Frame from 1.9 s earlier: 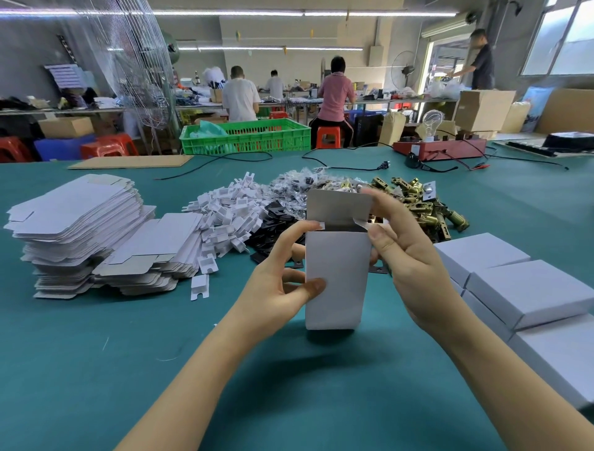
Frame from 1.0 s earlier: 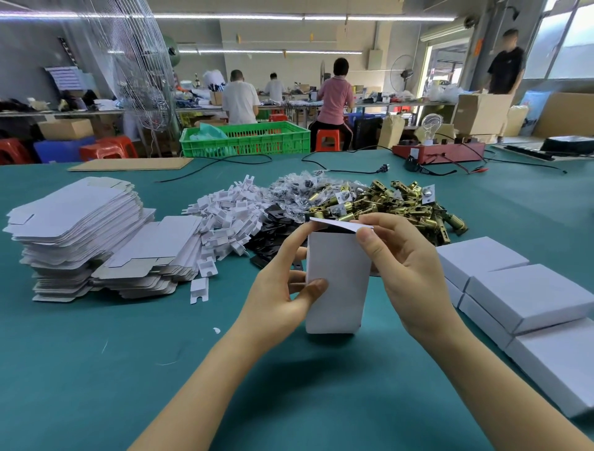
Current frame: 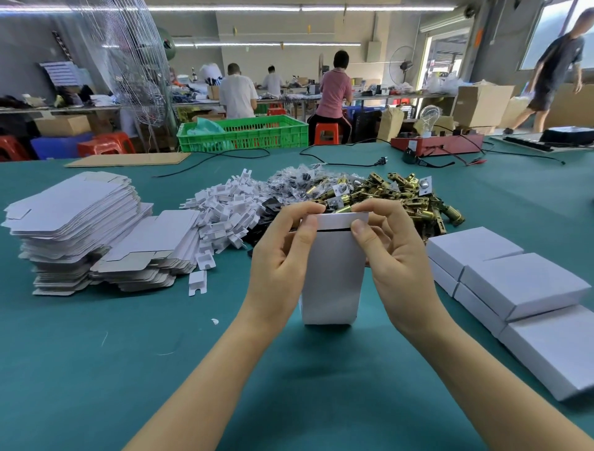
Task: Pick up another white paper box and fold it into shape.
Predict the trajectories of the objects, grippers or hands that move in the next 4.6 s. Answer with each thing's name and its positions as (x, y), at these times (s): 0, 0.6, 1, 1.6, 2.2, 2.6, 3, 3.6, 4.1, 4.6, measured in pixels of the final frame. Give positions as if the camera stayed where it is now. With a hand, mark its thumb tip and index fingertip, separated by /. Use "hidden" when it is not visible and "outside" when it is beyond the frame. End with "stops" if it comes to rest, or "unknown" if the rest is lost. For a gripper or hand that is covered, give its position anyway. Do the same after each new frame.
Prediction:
white paper box: (332, 272) (332, 276) (333, 275) (332, 278) (330, 278) (331, 278) (334, 279) (322, 276) (310, 258) (310, 260)
left hand: (313, 217)/(327, 210) (308, 216)/(319, 215) (315, 224)/(327, 221) (314, 226)/(329, 225) (314, 225)/(325, 227) (322, 229)/(327, 224) (332, 240)/(331, 222) (306, 216)/(319, 212) (293, 198)/(300, 197) (294, 200)/(300, 208)
right hand: (354, 221)/(351, 211) (349, 225)/(346, 213) (352, 223)/(348, 212) (349, 227)/(344, 217) (346, 228)/(342, 220) (350, 226)/(344, 219) (357, 224)/(352, 218) (333, 205)/(330, 210) (316, 194)/(315, 194) (316, 191)/(317, 202)

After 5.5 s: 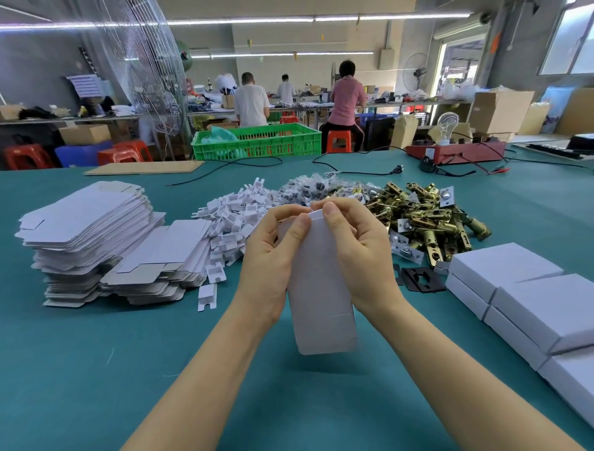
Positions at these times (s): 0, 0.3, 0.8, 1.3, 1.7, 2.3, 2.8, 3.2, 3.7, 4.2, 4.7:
white paper box: (317, 281) (311, 273) (315, 273) (315, 278) (316, 279) (324, 274) (340, 271) (348, 264) (333, 239) (344, 221) (321, 258)
left hand: (308, 214)/(314, 212) (293, 209)/(296, 209) (302, 211)/(313, 195) (311, 210)/(315, 204) (309, 209)/(316, 204) (291, 205)/(298, 207) (300, 213)/(311, 201) (314, 215)/(324, 182) (310, 217)/(313, 194) (366, 275)/(346, 217) (317, 275)/(307, 256)
right hand: (326, 206)/(314, 213) (321, 206)/(319, 203) (323, 209)/(320, 208) (320, 211)/(316, 214) (320, 209)/(316, 211) (308, 214)/(314, 222) (314, 212)/(319, 217) (324, 195)/(333, 207) (331, 193)/(332, 198) (357, 210)/(351, 207) (339, 250)/(329, 232)

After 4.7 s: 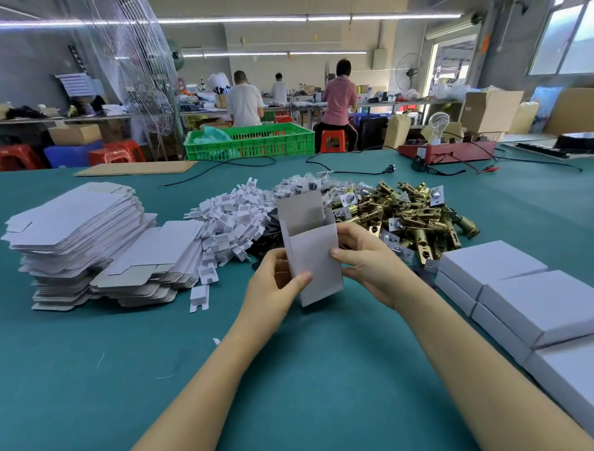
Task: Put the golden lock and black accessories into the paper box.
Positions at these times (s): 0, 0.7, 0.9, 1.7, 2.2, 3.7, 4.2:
golden lock latch: hidden hidden hidden hidden (378, 197) (327, 229) hidden
left hand: (308, 274)/(299, 256) (302, 286)/(296, 266) (304, 286)/(299, 268) (305, 289)/(306, 264) (306, 293)/(303, 273) stops
right hand: (330, 250)/(320, 232) (396, 249)/(393, 244) (391, 250)/(388, 246) (340, 239)/(347, 238) (407, 181)/(402, 199) (315, 201)/(350, 219) (322, 234)/(341, 222)

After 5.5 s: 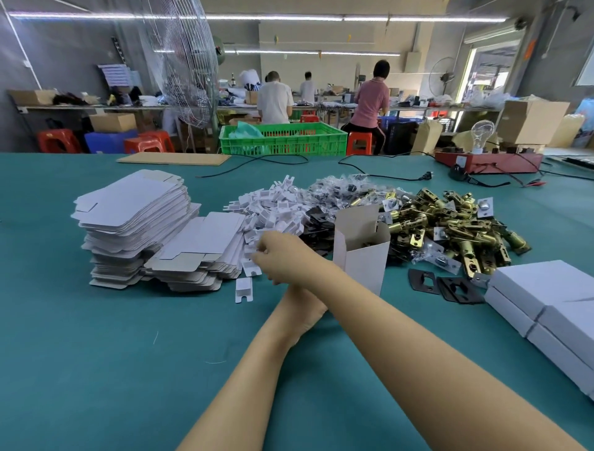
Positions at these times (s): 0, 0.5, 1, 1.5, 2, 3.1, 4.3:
white paper box: hidden hidden (373, 251) (363, 269) (364, 270) (361, 269) (328, 256)
small white plastic bracket: (244, 289) (242, 286) (259, 226) (423, 180) (377, 227) hidden hidden
right hand: (263, 253)/(274, 265) (235, 294)/(245, 276) (252, 228)/(255, 224) (435, 166)/(412, 173) (380, 220)/(382, 218) (401, 205)/(395, 212) (377, 256)/(379, 238)

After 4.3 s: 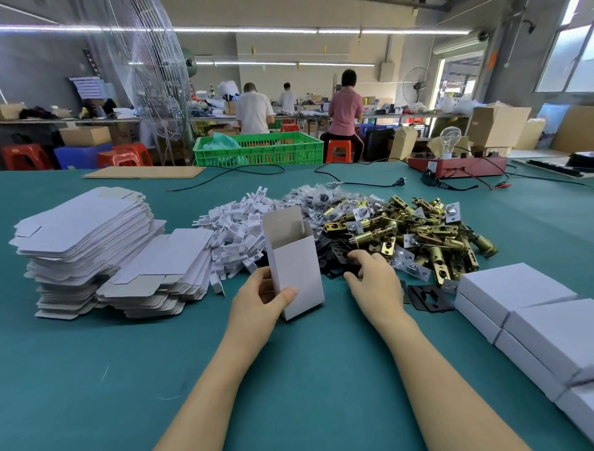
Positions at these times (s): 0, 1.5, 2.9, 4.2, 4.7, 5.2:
white paper box: (295, 272) (318, 283) (326, 289) (302, 276) (315, 278) (311, 278)
black strike plate: (349, 263) (376, 236) (316, 259) hidden hidden hidden
left hand: (293, 286)/(285, 268) (311, 309)/(308, 283) (317, 314)/(317, 285) (304, 297)/(297, 279) (311, 313)/(305, 290) (309, 308)/(308, 277)
right hand: (348, 268)/(350, 249) (387, 230)/(382, 232) (320, 248)/(315, 247) (332, 224)/(328, 221) (309, 242)/(309, 222) (346, 215)/(349, 231)

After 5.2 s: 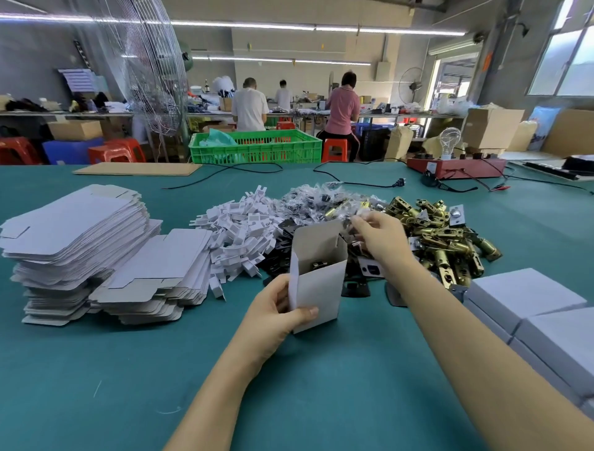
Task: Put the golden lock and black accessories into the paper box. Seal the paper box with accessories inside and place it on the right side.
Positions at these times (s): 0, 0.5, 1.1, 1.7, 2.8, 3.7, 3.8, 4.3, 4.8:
white paper box: (318, 284) (335, 296) (334, 297) (335, 298) (343, 307) (341, 305) (340, 306) (344, 312) (339, 308)
small clear bag of screws: (348, 228) (393, 208) (329, 256) (335, 269) (348, 284) (340, 276) (340, 277) (346, 282) hidden
left hand: (317, 315)/(315, 282) (334, 328)/(334, 287) (335, 327)/(334, 287) (333, 321)/(336, 291) (336, 278)/(357, 283) (323, 265)/(333, 244) (318, 265)/(334, 248) (334, 274)/(347, 271) (323, 270)/(331, 255)
right hand: (353, 218)/(355, 234) (401, 208)/(404, 200) (333, 237)/(327, 242) (339, 235)/(333, 237) (373, 267)/(351, 304) (361, 266)/(357, 249) (363, 264)/(361, 246) (367, 265)/(366, 274) (362, 268)/(361, 267)

